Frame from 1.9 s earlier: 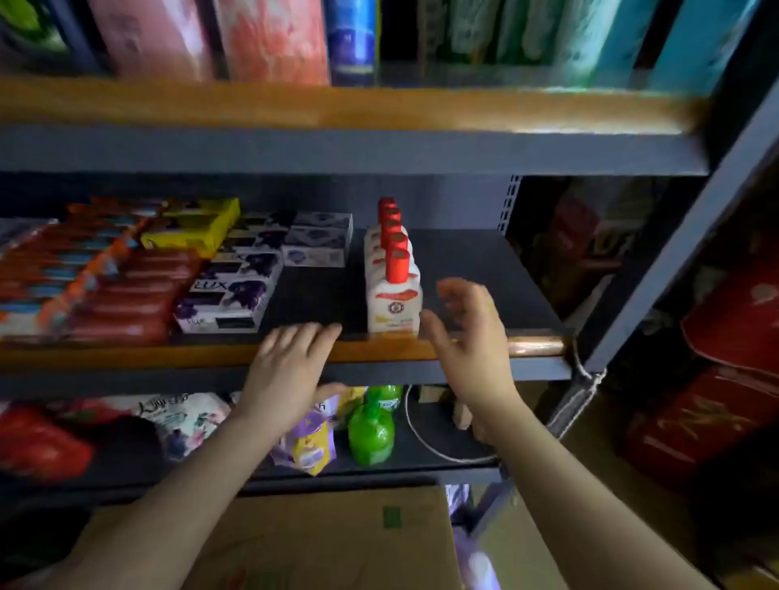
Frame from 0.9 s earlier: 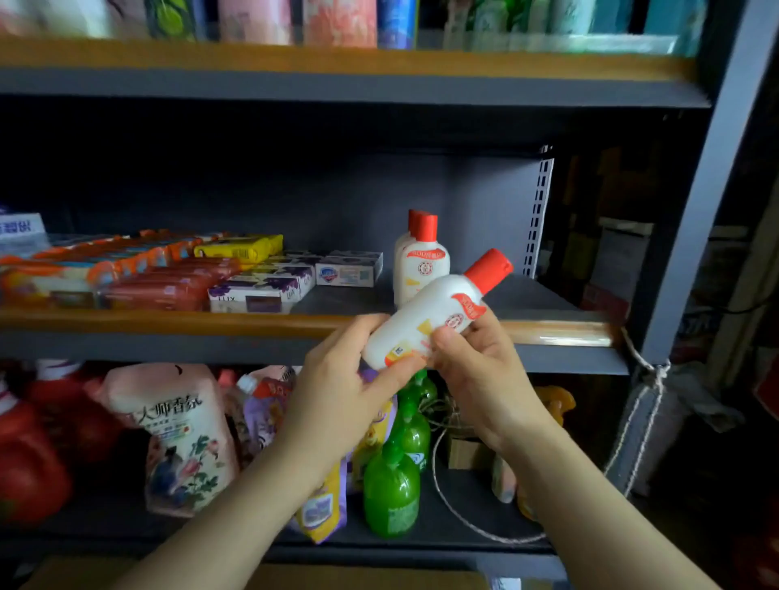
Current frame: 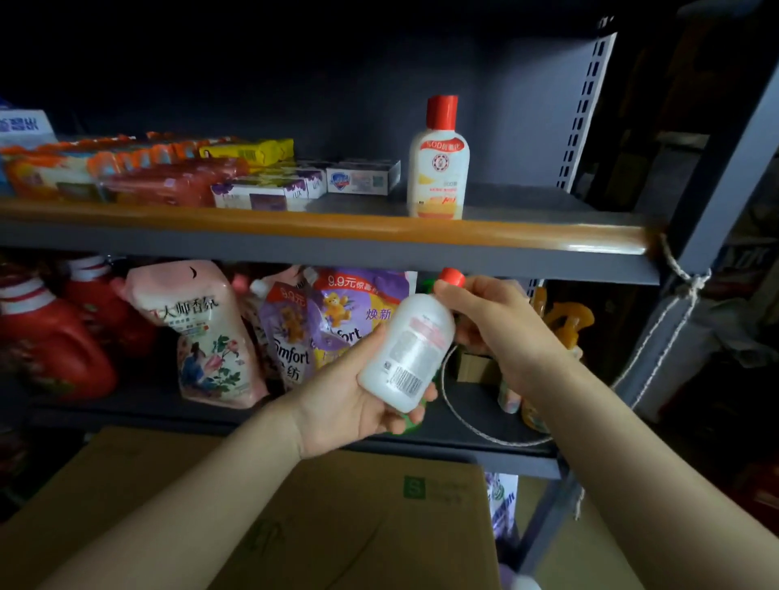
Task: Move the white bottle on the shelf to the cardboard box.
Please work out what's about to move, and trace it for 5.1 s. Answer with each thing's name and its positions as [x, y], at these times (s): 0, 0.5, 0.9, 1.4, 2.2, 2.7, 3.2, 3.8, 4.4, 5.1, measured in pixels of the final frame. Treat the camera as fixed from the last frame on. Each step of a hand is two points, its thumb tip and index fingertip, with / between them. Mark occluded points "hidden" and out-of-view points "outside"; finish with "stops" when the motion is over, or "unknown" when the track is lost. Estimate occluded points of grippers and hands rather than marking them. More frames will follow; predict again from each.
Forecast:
white bottle with red cap: [414, 347] [410, 457] [406, 462] stops
white bottle with red cap: [438, 164] [438, 164] [438, 164] [438, 164] [446, 126] [389, 235] [405, 320] [408, 422] [402, 483] [398, 476]
left hand: [397, 322]/[444, 362] [392, 486]/[383, 434] [372, 417]/[376, 396] [378, 286]/[363, 211] [389, 280]/[366, 186] [385, 233]/[376, 181] [393, 316]/[423, 320] [421, 418]/[413, 401] [374, 439]/[379, 425] [374, 264]/[367, 180]
right hand: [433, 281]/[433, 298] [408, 440]/[399, 412] [399, 437]/[397, 413] [426, 240]/[424, 244] [439, 134]/[455, 109] [397, 216]/[394, 212] [436, 246]/[420, 267] [410, 361]/[407, 365] [403, 467]/[407, 444] [442, 150]/[456, 124]

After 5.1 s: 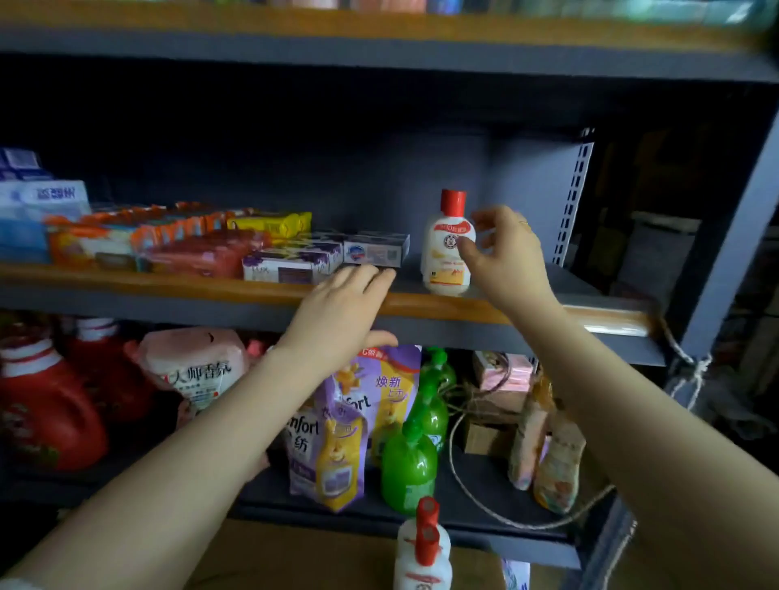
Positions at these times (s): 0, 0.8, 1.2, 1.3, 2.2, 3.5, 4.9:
white bottle with red cap: [449, 249] [436, 231] [426, 308] [429, 342] [424, 460] outside outside
white bottle with red cap: hidden [447, 235] [447, 235] [447, 235] [447, 235] [447, 235] [436, 294]
left hand: [396, 338]/[391, 261] [410, 283]/[382, 219] [416, 318]/[412, 294] [411, 349]/[422, 326] [421, 461]/[413, 450] [380, 344]/[368, 273] [440, 319]/[428, 282]
right hand: [460, 237]/[471, 215] [439, 227]/[439, 215] [417, 294]/[420, 277] [420, 302]/[416, 302] [427, 410]/[423, 398] [464, 281]/[458, 271] [461, 307]/[434, 280]

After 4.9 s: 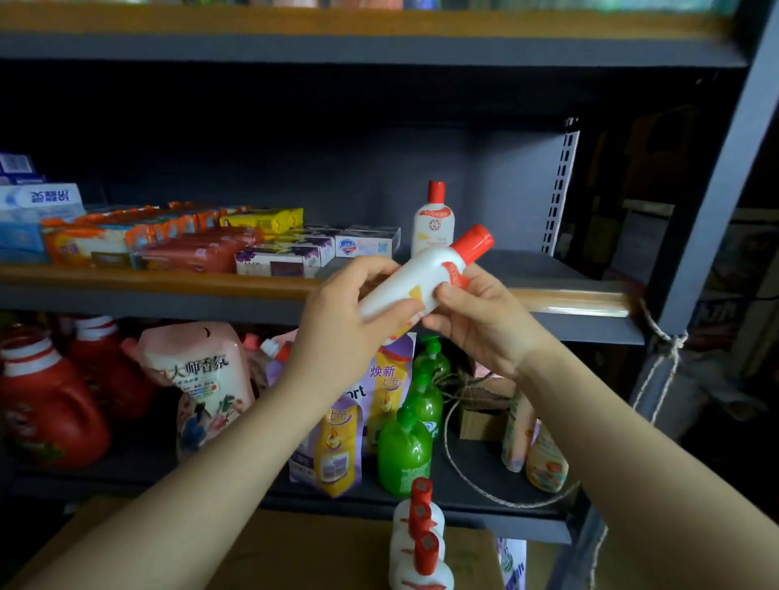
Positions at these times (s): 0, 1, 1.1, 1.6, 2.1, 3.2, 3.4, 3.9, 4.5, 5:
white bottle with red cap: [420, 280] [412, 433] [412, 472] outside outside hidden hidden outside stops
white bottle with red cap: [433, 224] [433, 224] [433, 224] [433, 224] [433, 224] [434, 233] [418, 227] [443, 288] [411, 361] [418, 451]
left hand: [423, 304]/[411, 269] [412, 433]/[407, 420] [413, 490]/[404, 456] outside/[407, 564] outside/[407, 567] [371, 344]/[357, 273] [373, 341]/[360, 269] [431, 323]/[416, 284] [400, 368]/[425, 375] [411, 432]/[413, 442]
right hand: [441, 290]/[418, 267] [421, 371]/[422, 371] [417, 424]/[410, 401] [419, 587]/[414, 546] outside/[414, 558] [414, 222]/[427, 217] [404, 222]/[411, 214] [461, 280]/[436, 252] [442, 299]/[429, 317] [428, 391]/[427, 406]

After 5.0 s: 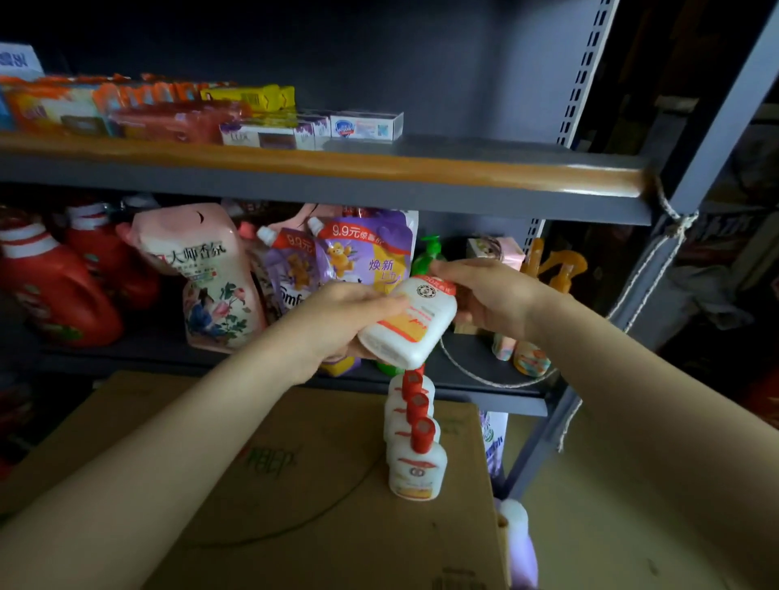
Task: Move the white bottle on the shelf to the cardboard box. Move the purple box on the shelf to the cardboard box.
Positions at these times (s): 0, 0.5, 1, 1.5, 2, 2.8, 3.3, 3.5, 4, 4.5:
white bottle with red cap: [411, 321] [414, 463] [420, 483] stops
white and lilac Safeguard soap box: [363, 125] [363, 125] [363, 125] [363, 125] [358, 127] [351, 107] [311, 113] [317, 132] [327, 196] [357, 234]
left hand: [405, 300]/[407, 310] [366, 359]/[377, 365] [369, 320]/[382, 322] [327, 211]/[308, 134] [311, 161]/[299, 152] [300, 153]/[289, 148] [334, 137]/[307, 46] [295, 142]/[281, 90] [280, 187]/[346, 216] [313, 205]/[330, 262]
right hand: [423, 269]/[422, 282] [410, 434]/[406, 407] [405, 454]/[406, 415] [402, 106]/[396, 107] [372, 133]/[362, 118] [349, 136]/[357, 95] [326, 178]/[323, 108] [359, 189]/[354, 132] [353, 213]/[357, 171] [388, 203]/[386, 233]

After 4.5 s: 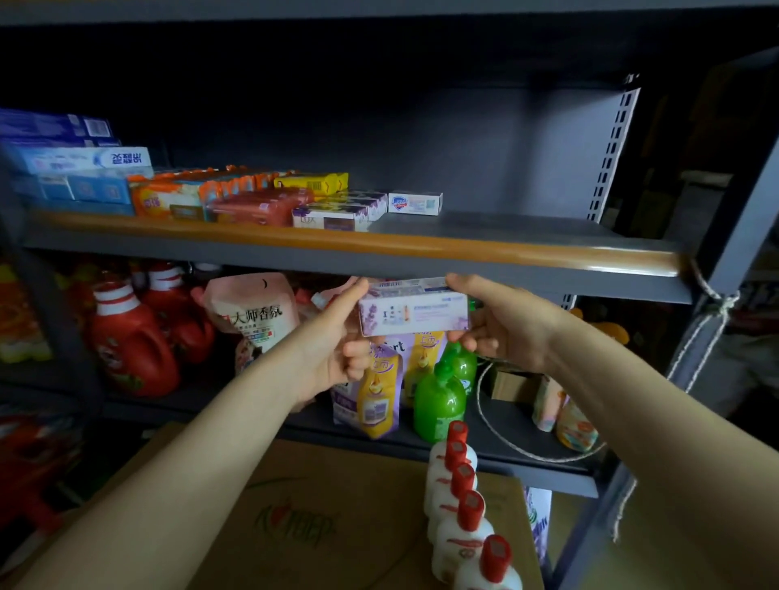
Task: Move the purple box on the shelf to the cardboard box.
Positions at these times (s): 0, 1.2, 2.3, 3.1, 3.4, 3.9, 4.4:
white and lilac Safeguard soap box: [413, 308] [395, 474] hidden hidden hidden [390, 480] [390, 480]
white and lilac Safeguard soap box: [415, 203] [415, 203] [412, 198] [413, 202] [410, 163] [432, 271] [431, 311]
left hand: [375, 282]/[386, 332] [381, 453]/[358, 482] [358, 198]/[358, 214] [353, 201]/[354, 219] [383, 201]/[360, 155] [423, 305]/[405, 219] [399, 328]/[402, 285]
right hand: [440, 281]/[436, 306] [432, 366]/[432, 375] [421, 209]/[413, 188] [420, 206]/[425, 184] [420, 192]/[423, 152] [446, 287]/[449, 255] [458, 329]/[457, 293]

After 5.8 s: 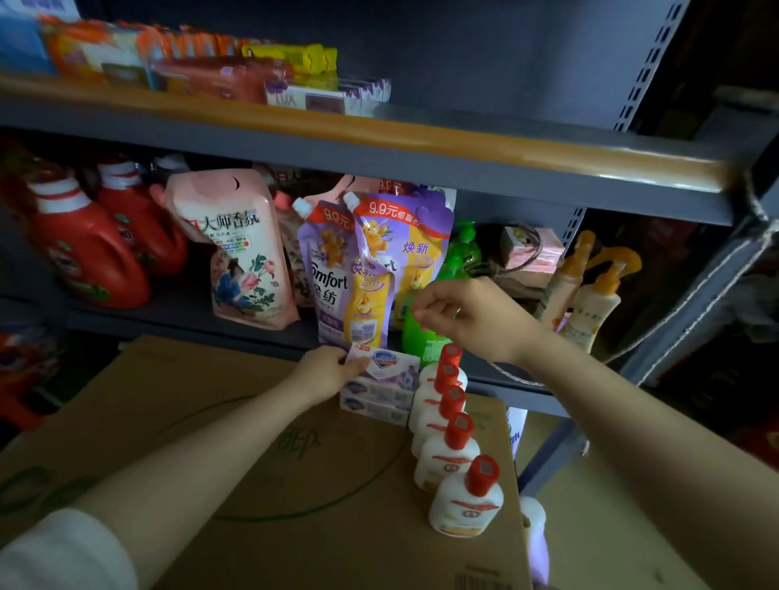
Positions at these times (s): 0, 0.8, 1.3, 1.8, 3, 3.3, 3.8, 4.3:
purple and white Lux soap box: [312, 97] [314, 92] [366, 98] outside [406, 236] [362, 314] [367, 448] [357, 435]
left hand: [369, 356]/[347, 381] [312, 187]/[286, 107] [309, 188]/[283, 103] outside [371, 264]/[376, 214] [331, 299]/[333, 296] [359, 412]/[339, 420] [324, 243]/[321, 241]
right hand: [414, 312]/[411, 312] [318, 79]/[323, 86] [367, 118]/[381, 115] [368, 55]/[357, 3] [424, 275]/[432, 226] [415, 298]/[426, 302] [396, 315]/[396, 321] [377, 219]/[382, 233]

